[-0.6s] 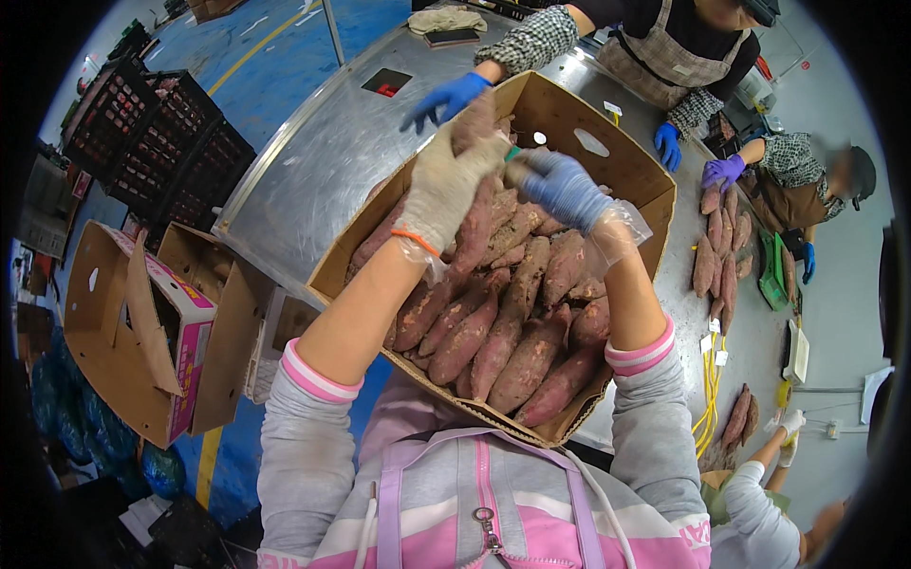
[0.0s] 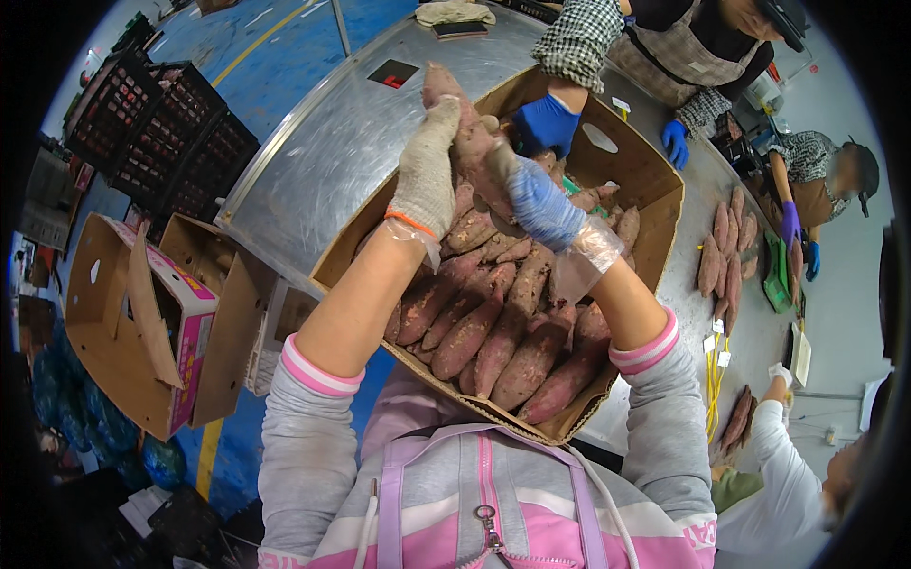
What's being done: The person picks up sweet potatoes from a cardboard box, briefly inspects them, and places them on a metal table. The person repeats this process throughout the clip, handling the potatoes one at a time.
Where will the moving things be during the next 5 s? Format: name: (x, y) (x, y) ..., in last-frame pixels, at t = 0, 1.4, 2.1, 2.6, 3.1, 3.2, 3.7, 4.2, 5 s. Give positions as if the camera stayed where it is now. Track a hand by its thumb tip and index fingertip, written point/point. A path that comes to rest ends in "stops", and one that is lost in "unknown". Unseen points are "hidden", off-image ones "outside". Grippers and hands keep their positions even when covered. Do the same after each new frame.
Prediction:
long reddish sweet potato: (473, 139) (488, 162) (523, 150) (518, 141) (494, 166) (476, 159) (462, 152) (464, 155) (478, 144)
left hand: (447, 101)/(466, 103) (466, 102)/(504, 122) (517, 175)/(515, 123) (527, 168)/(508, 115) (493, 110)/(513, 126) (460, 99)/(500, 119) (434, 102)/(474, 114) (441, 102)/(462, 109) (456, 101)/(481, 105)
right hand: (483, 184)/(478, 150) (502, 154)/(512, 163) (559, 106)/(552, 133) (546, 115)/(539, 128) (541, 114)/(529, 126) (532, 117)/(525, 125) (520, 136)/(510, 145) (496, 155)/(507, 153) (471, 184)/(474, 161)

